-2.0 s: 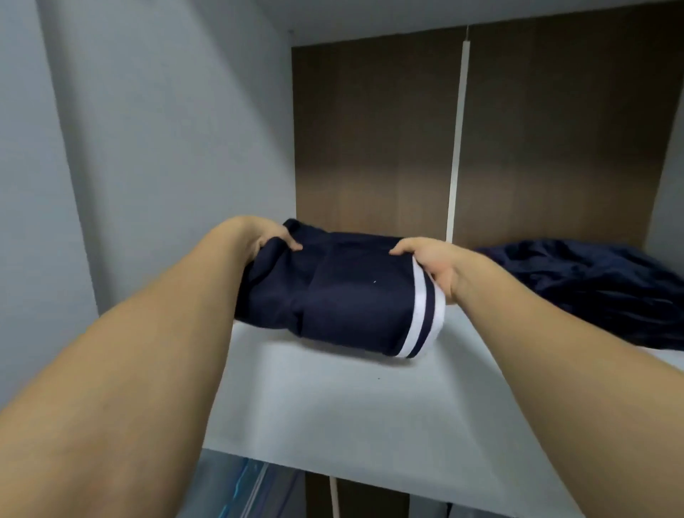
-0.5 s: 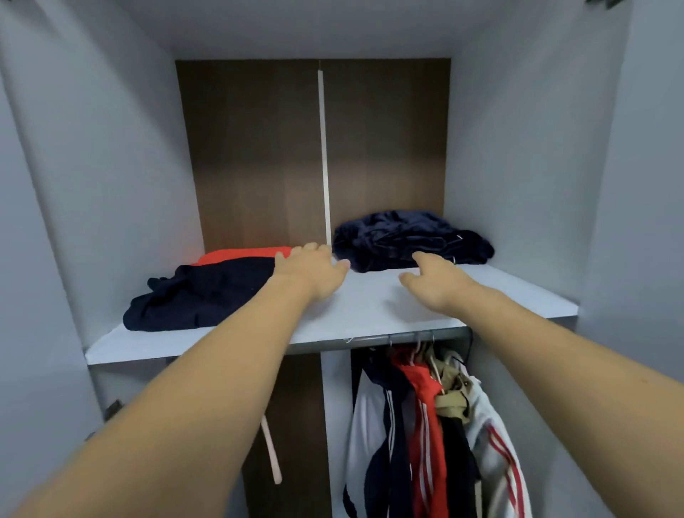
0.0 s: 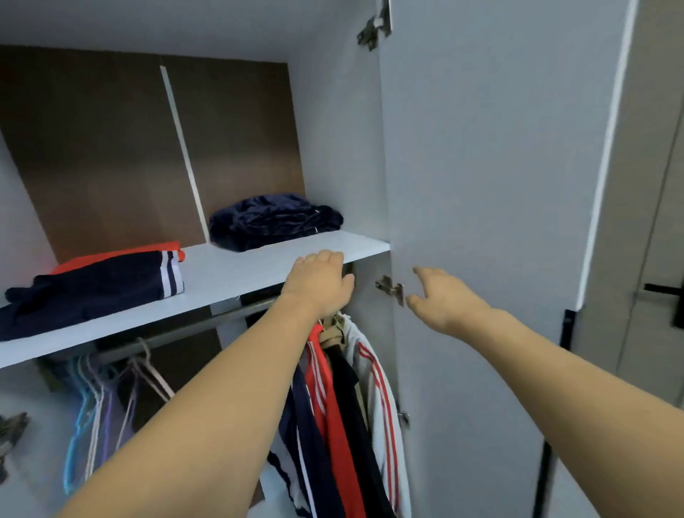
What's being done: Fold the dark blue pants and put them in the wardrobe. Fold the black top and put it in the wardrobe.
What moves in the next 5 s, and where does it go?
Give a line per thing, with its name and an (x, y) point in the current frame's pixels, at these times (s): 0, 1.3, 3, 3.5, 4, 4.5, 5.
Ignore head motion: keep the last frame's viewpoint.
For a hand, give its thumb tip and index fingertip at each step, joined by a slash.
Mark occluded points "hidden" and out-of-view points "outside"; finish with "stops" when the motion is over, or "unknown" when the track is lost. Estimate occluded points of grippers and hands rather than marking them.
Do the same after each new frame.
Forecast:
left hand: (349, 273)/(339, 258) outside unknown

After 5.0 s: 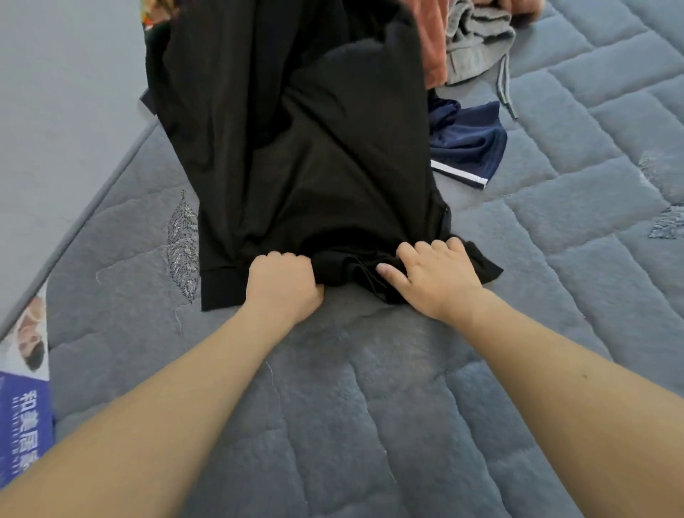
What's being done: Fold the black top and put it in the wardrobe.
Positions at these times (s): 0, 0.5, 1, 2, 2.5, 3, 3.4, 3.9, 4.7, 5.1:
black top with teddy bear print sleeve: (310, 150) (426, 441) (417, 462) outside outside outside outside outside outside outside
left hand: (317, 275)/(300, 271) outside (326, 419)/(288, 381) outside (414, 497)/(417, 476) outside outside unknown
right hand: (382, 263)/(407, 264) outside (528, 449)/(535, 463) unknown

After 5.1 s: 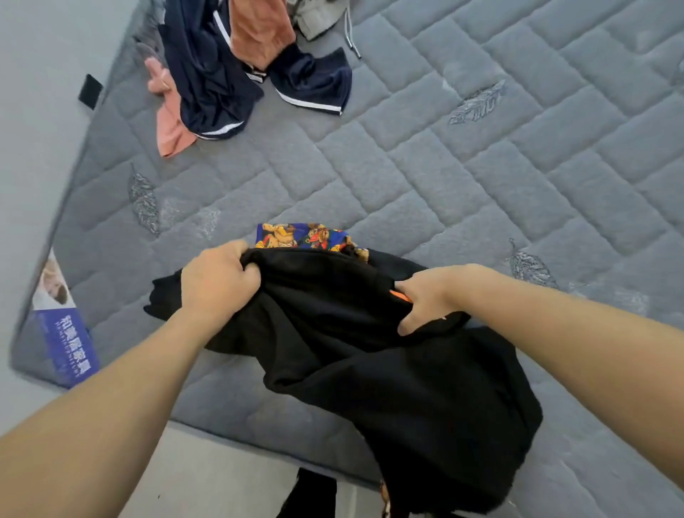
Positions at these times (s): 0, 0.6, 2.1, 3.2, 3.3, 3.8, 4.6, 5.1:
black top with teddy bear print sleeve: (390, 358) (521, 412) (405, 268) (406, 330) (404, 326) (430, 339) (656, 260) outside
left hand: (249, 263)/(242, 270) (369, 281)/(370, 285) (374, 358)/(387, 354) (420, 348)/(419, 341) (459, 330)/(457, 304) (522, 208)/(502, 194) outside outside
right hand: (395, 330)/(397, 302) outside (516, 330)/(516, 336) (575, 459)/(608, 464) (593, 463)/(611, 461) (681, 291)/(671, 289) outside outside

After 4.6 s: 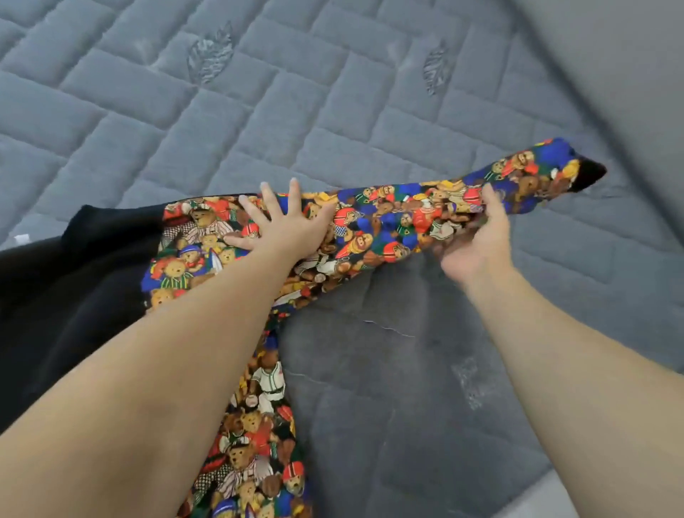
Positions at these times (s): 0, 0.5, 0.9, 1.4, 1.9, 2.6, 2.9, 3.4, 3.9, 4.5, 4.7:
black top with teddy bear print sleeve: (75, 342) (151, 268) (164, 248) (177, 276) (122, 308) (122, 308) (122, 308) (122, 308) outside outside outside
left hand: (335, 201)/(298, 180) (344, 209)/(301, 189) (344, 207)/(299, 189) (301, 196)/(287, 206) (301, 235)/(291, 203) (305, 233)/(294, 199) (299, 262)/(284, 225) outside outside outside outside
right hand: (470, 183)/(446, 194) (519, 203)/(520, 187) (515, 181)/(530, 185) (545, 216)/(568, 219) (361, 239)/(376, 207) (379, 249)/(394, 218) (384, 241)/(400, 213) (82, 331)/(121, 288) outside/(10, 269) outside outside

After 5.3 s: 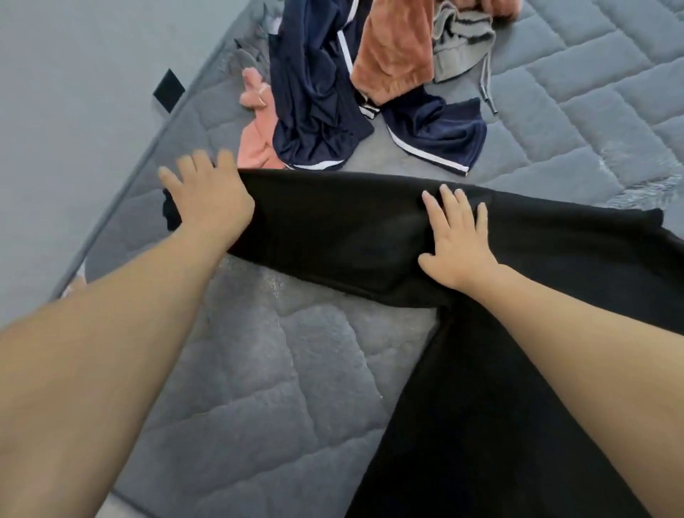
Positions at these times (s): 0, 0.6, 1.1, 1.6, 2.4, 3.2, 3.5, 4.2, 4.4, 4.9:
black top with teddy bear print sleeve: (513, 411) (523, 436) (523, 436) (523, 436) (578, 406) (601, 446) (609, 433) (565, 426) (559, 426) (563, 434)
left hand: (227, 188)/(220, 169) (403, 257)/(392, 223) (511, 347)/(495, 300) (676, 442)/(665, 383) (634, 227)/(627, 202) (682, 311)/(671, 290) (585, 264)/(563, 228) (506, 244)/(519, 217) (492, 237)/(497, 210) (531, 257)/(537, 212)
right hand: (424, 252)/(428, 194) (481, 255)/(502, 224) outside outside outside outside outside outside outside outside

